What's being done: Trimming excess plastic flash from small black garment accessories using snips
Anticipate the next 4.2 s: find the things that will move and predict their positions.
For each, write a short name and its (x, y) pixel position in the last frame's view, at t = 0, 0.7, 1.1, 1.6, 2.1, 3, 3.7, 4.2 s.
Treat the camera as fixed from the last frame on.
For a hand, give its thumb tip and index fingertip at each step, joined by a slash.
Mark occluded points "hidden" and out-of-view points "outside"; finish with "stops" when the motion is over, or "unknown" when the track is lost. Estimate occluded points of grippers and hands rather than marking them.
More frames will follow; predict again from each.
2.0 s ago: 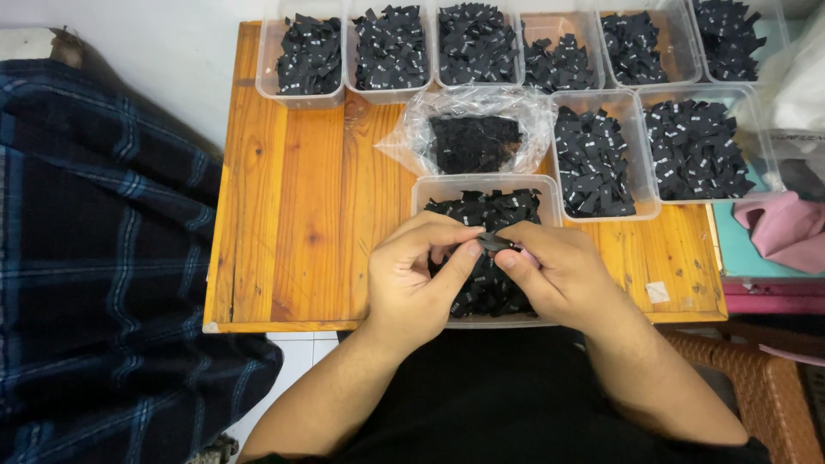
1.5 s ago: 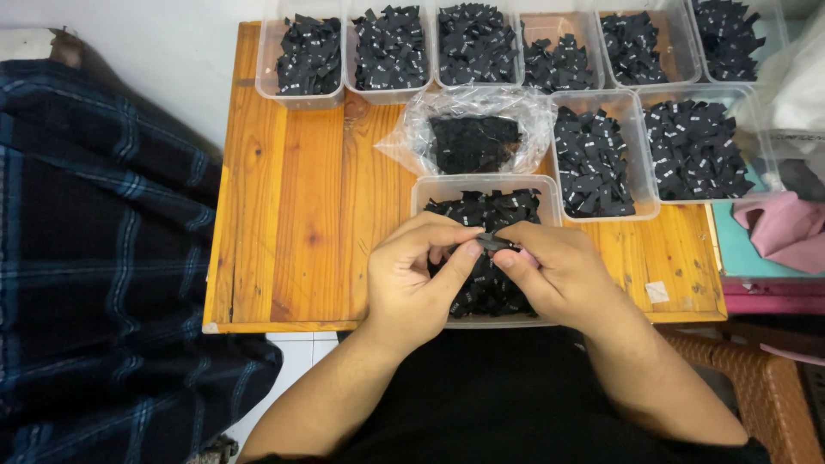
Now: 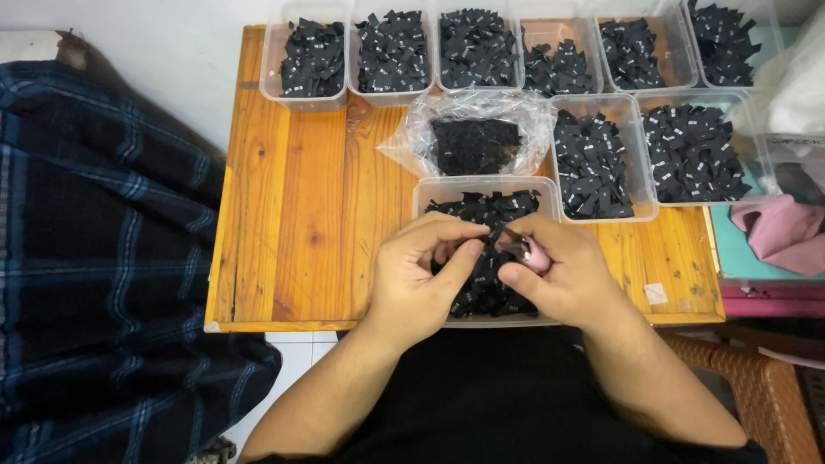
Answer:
pink-handled thread snips: (526, 250) (539, 239) (538, 241) (539, 240) (546, 241) (597, 53) (590, 94) (591, 236)
left hand: (481, 241)/(488, 228) (478, 239)/(474, 214) (483, 244)/(482, 218) (488, 244)/(488, 225) (493, 248)/(493, 231) (471, 279)/(475, 265) (469, 282)/(473, 278) (497, 259)/(499, 259)
right hand: (501, 261)/(503, 244) (512, 232)/(506, 225) (508, 236)/(504, 226) (511, 231)/(510, 229) (511, 236)/(510, 228) (590, 67)/(605, 77) (576, 105)/(571, 74) (561, 226)/(551, 208)

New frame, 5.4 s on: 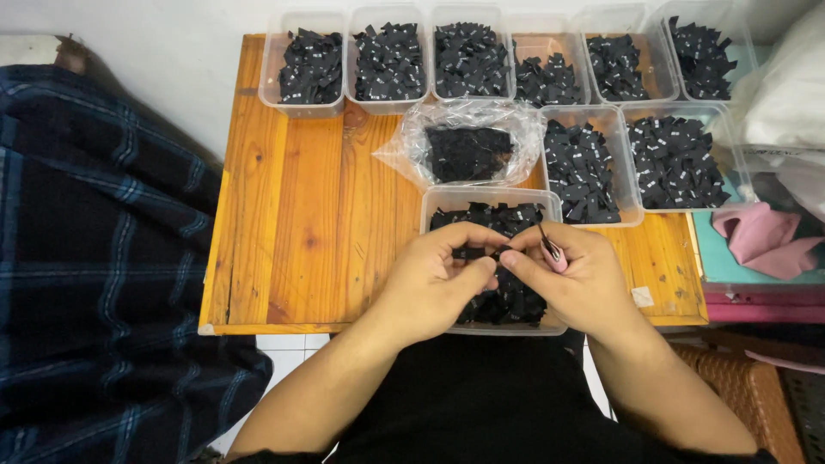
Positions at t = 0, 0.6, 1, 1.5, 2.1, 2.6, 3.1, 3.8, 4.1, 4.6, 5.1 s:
pink-handled thread snips: (550, 250) (550, 256) (554, 251) (546, 249) (537, 257) (534, 254) (529, 249) (507, 240) (499, 243) (532, 247) (542, 252)
small black garment tag: (499, 254) (501, 250) (501, 242) (501, 242) (497, 241) (498, 243) (498, 243) (483, 233) (476, 228) (492, 239) (503, 250)
left hand: (490, 262)/(507, 240) (494, 248)/(502, 242) (491, 243)/(496, 239) (491, 244)/(496, 249) (487, 244)/(492, 250) (490, 244)/(494, 246) (492, 246)/(495, 246) (476, 232)/(483, 230) (467, 226)/(477, 227) (488, 240)/(488, 236) (501, 256)/(502, 244)
right hand: (506, 257)/(512, 252) (512, 253)/(514, 244) (512, 247)/(513, 240) (510, 242)/(508, 237) (504, 258)/(503, 238) (506, 257)/(500, 238) (509, 252)/(498, 235) (508, 248)/(497, 246) (507, 253)/(496, 252) (503, 255)/(506, 239) (512, 252)/(509, 248)

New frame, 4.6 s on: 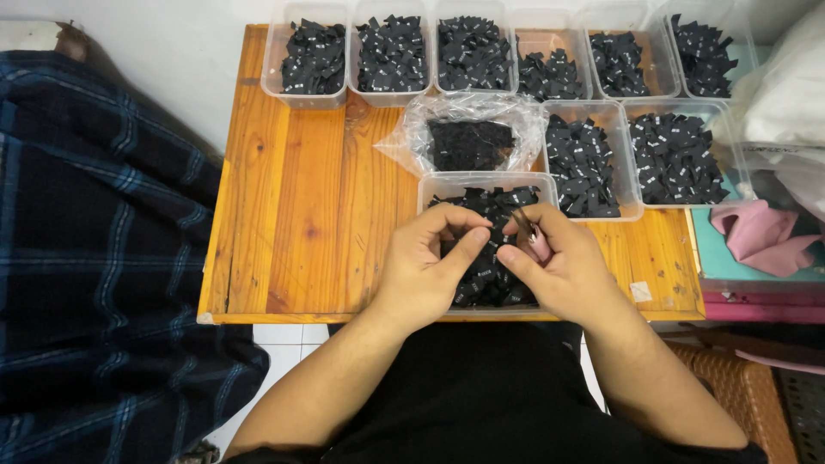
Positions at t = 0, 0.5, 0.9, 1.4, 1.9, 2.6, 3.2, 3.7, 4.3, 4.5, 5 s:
pink-handled thread snips: (532, 238) (542, 243) (545, 244) (523, 237) (504, 236) (503, 234) (504, 231) (505, 237) (509, 245) stops
left hand: (489, 230)/(489, 226) (502, 246)/(503, 234) (505, 244)/(507, 232) (477, 223)/(483, 222) (474, 222)/(477, 221) (479, 226)/(480, 223) (479, 228)/(479, 223) (474, 225)/(476, 224) (475, 226)/(479, 225) (475, 228)/(479, 227) (478, 231)/(483, 231)
right hand: (504, 246)/(507, 231) (512, 244)/(509, 240) (515, 243)/(511, 239) (522, 235)/(501, 235) (505, 242)/(497, 242) (507, 239)/(495, 242) (507, 232)/(496, 239) (506, 240)/(494, 241) (504, 249)/(490, 247) stops

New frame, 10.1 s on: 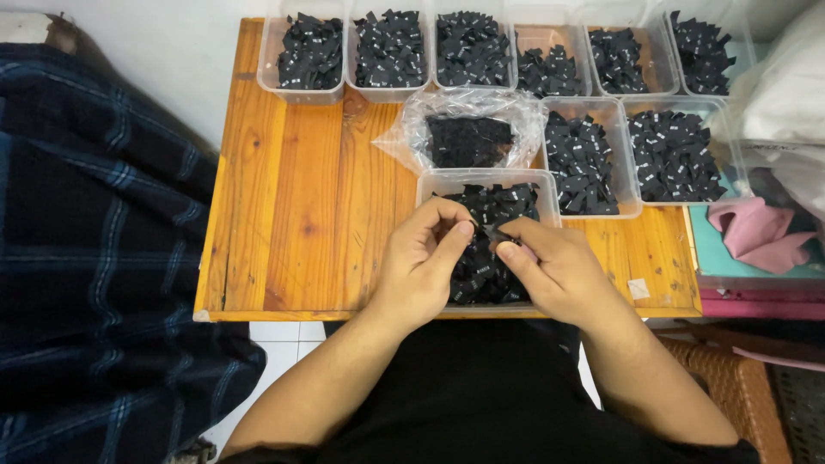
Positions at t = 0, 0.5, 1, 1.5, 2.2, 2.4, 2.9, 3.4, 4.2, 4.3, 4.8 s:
left hand: (466, 220)/(475, 226) (465, 218)/(471, 219) (469, 221)/(476, 219) (477, 227)/(481, 228) (479, 228)/(484, 228) stops

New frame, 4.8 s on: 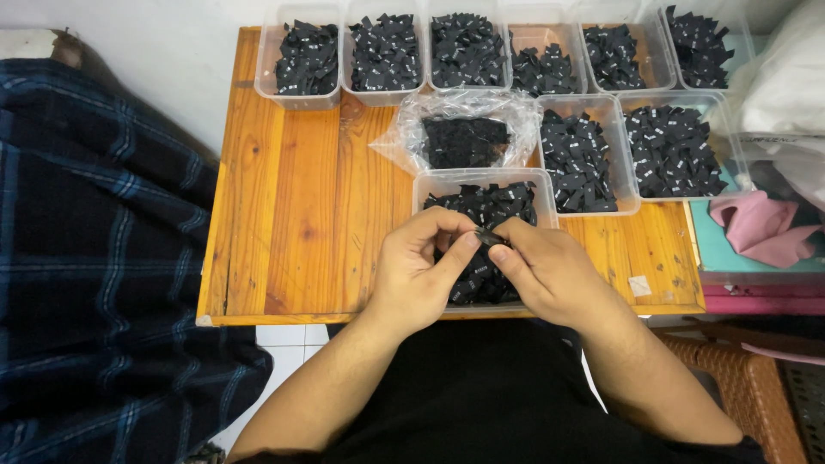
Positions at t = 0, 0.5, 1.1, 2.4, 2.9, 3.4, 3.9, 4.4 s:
pink-handled thread snips: (499, 241) (498, 242) (497, 242) (497, 237) (499, 230) (504, 222) (484, 186) (472, 176)
small black garment tag: (481, 233) (480, 235) (480, 234) (480, 229) (479, 228) (480, 230) (473, 178) (457, 167)
left hand: (476, 234)/(478, 236) (477, 237)/(478, 238) (476, 237)/(477, 239) (475, 233)/(478, 228) (471, 231)/(477, 222) (482, 240)/(488, 219) (468, 182)/(470, 177) (451, 168)/(458, 170)
right hand: (498, 249)/(492, 248) (496, 250)/(492, 249) (496, 250)/(494, 250) (498, 245)/(493, 247) (501, 234)/(494, 247) (514, 222)/(509, 264) (489, 188)/(490, 215) (472, 173)/(482, 211)

